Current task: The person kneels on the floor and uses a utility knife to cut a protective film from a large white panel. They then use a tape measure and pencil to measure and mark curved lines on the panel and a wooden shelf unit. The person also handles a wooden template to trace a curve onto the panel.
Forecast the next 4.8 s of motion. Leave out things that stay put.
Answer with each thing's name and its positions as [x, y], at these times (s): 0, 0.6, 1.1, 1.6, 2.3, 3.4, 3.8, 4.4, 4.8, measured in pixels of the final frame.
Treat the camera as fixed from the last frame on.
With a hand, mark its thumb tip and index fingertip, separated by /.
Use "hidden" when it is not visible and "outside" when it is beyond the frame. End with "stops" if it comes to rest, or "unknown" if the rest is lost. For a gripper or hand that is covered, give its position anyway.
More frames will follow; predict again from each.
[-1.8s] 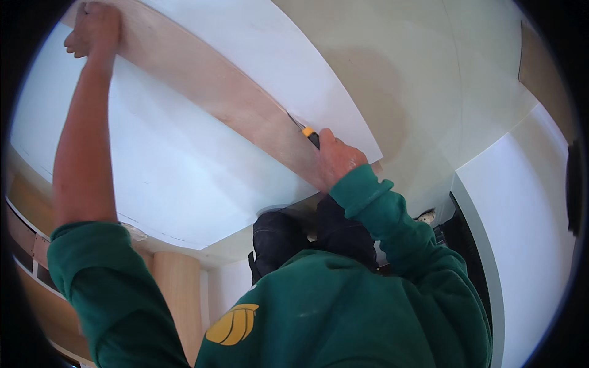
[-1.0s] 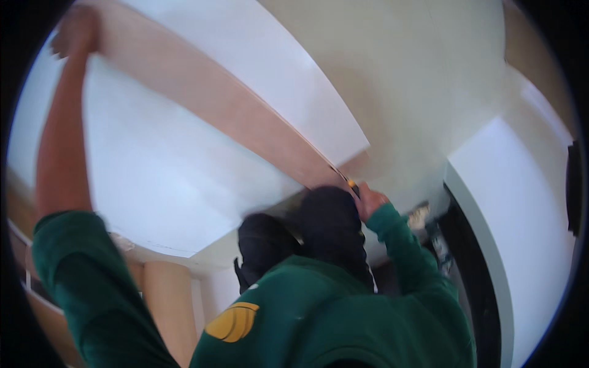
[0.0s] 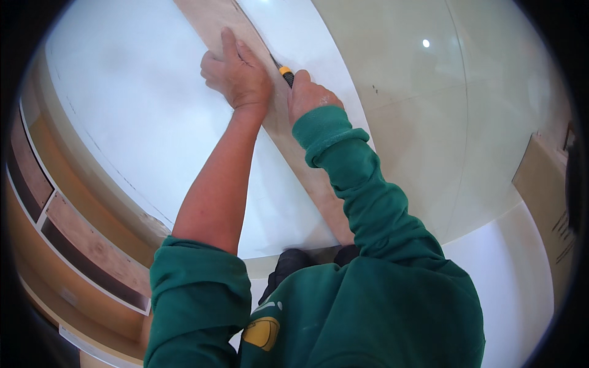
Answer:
yellow and black utility knife: [286, 74] [342, 187] [360, 234] [395, 200] [383, 247] [397, 227] [386, 257] [406, 244] [387, 221]
long narrow plywood strip: [278, 120] [278, 120] [278, 120] [278, 120] [278, 120] [358, 205] [380, 206] [421, 204] [428, 217]
left hand: [242, 47]/[227, 33] [240, 40]/[224, 28] [239, 39]/[222, 25] [247, 45]/[229, 31] [258, 53]/[238, 34] [265, 267]/[263, 261] [266, 265]/[266, 259] [262, 277]/[259, 268] [275, 295]/[271, 289]
right hand: [294, 94]/[304, 93] [344, 202]/[351, 199] [361, 243]/[366, 241] [377, 209]/[392, 203] [380, 251]/[390, 243] [384, 236]/[403, 228] [379, 259]/[392, 257] [398, 248]/[408, 242] [382, 226]/[385, 221]

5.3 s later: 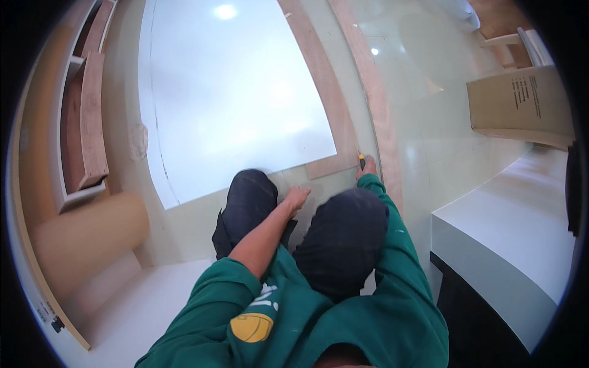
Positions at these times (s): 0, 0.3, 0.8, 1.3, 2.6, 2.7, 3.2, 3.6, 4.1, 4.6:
yellow and black utility knife: [362, 161] [356, 163] [419, 172] [422, 209] [382, 203] [374, 206] [389, 180] [392, 190] [389, 203] [389, 203]
wide plywood board: [322, 74] [319, 69] [344, 74] [359, 73] [320, 73] [312, 53] stops
left hand: [310, 187]/[305, 189] [320, 179]/[310, 174] [358, 186]/[356, 182] [357, 205]/[358, 199] [304, 149]/[305, 141] [280, 160]/[279, 154] [246, 174]/[238, 165] [255, 189]/[245, 177] [257, 204]/[238, 191] [250, 194]/[235, 188]
right hand: [358, 167]/[368, 155] [348, 169]/[363, 159] [402, 176]/[407, 179] [406, 203]/[407, 206] [371, 201]/[376, 198] [363, 210]/[368, 209] [377, 189]/[384, 184] [376, 194]/[383, 186] [392, 0]/outside [335, 94]/[336, 89]

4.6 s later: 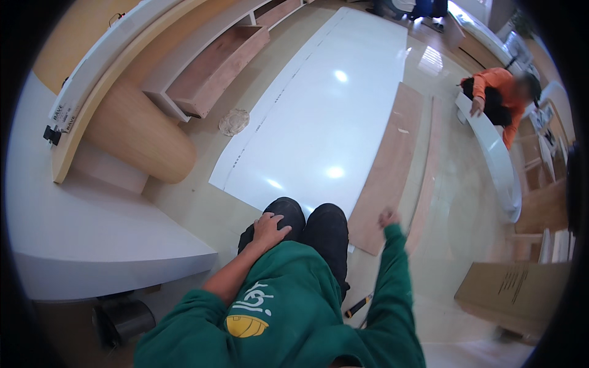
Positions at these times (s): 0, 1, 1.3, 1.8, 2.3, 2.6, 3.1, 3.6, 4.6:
black tape measure with green tape: hidden hidden hidden hidden [379, 75] [379, 75] [379, 75] [379, 75] [380, 27]
left hand: [287, 227]/[279, 216] [293, 110]/[287, 104] [295, 99]/[286, 93] [296, 103]/[286, 97] [297, 105]/[288, 99] [298, 106]/[288, 101] [294, 101]/[287, 102] [368, 48]/[369, 49] [423, 103]/[426, 105]
right hand: [380, 212]/[383, 209] [337, 130]/[349, 121] [338, 131]/[350, 120] [336, 131]/[350, 124] [337, 92]/[346, 88] [332, 84]/[343, 81] [326, 90]/[336, 86] [349, 91]/[352, 85] [395, 30]/[383, 29]

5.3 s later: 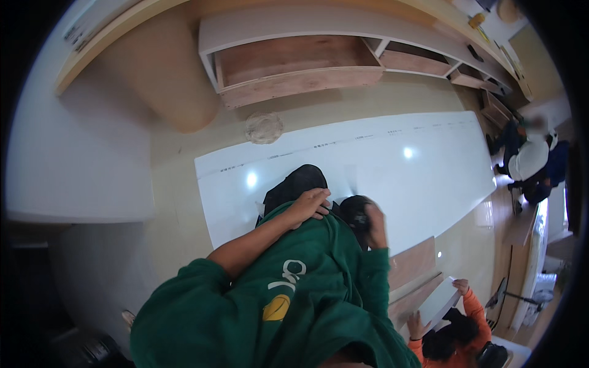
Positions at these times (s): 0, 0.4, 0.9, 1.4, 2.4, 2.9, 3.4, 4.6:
black tape measure with green tape: [359, 219] [332, 218] [336, 223] [353, 217] [333, 191] [377, 152] [433, 135] [380, 81]
left hand: [330, 197]/[330, 200] [329, 207]/[326, 207] [328, 214]/[324, 210] [344, 210]/[338, 207] [333, 199]/[328, 198] [278, 147]/[278, 151] [244, 139]/[241, 139] [212, 91]/[212, 97]
right hand: [371, 208]/[364, 199] [325, 220]/[330, 206] [323, 224]/[335, 210] [361, 209]/[350, 201] [331, 201]/[333, 188] [368, 174]/[367, 156] [419, 149]/[417, 142] [380, 95]/[376, 90]

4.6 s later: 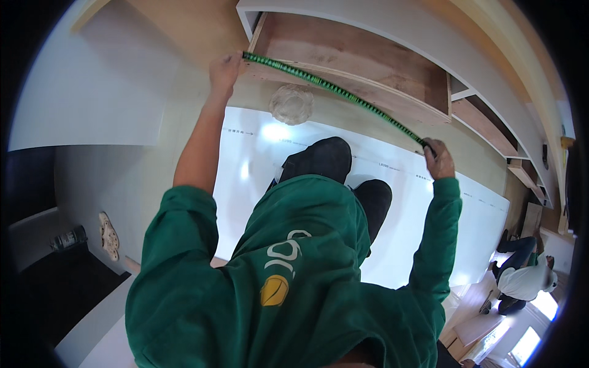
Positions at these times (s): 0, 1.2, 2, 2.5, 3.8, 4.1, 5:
black tape measure with green tape: [430, 149] [438, 112] [437, 113] [436, 113] [437, 107] stops
right hand: [427, 148]/[426, 139] [435, 112]/[434, 106] [434, 113]/[433, 106] [432, 113]/[434, 108] [432, 108]/[442, 106] [431, 106]/[442, 105] [427, 108]/[433, 105]

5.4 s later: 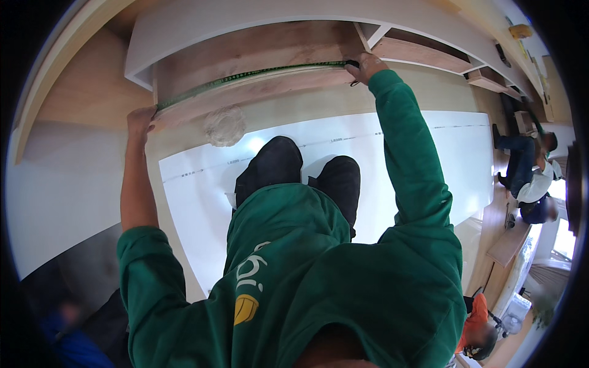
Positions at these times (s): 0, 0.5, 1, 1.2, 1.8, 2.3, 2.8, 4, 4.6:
black tape measure with green tape: [352, 65] [363, 58] [360, 66] [360, 66] [385, 63] [383, 63] [376, 64] [366, 67] [366, 65]
left hand: [155, 107]/[155, 111] [157, 105]/[156, 110] [158, 107]/[157, 112] [158, 108]/[157, 112] [152, 112]/[152, 116] [148, 114]/[147, 117] [144, 116]/[143, 116] [138, 121]/[138, 120] [138, 119]/[138, 120]
right hand: [346, 68]/[352, 60] [360, 61]/[360, 54] [359, 68]/[359, 59] [359, 68]/[357, 59] [381, 65]/[378, 58] [378, 63]/[374, 57] [375, 64]/[372, 58] stops

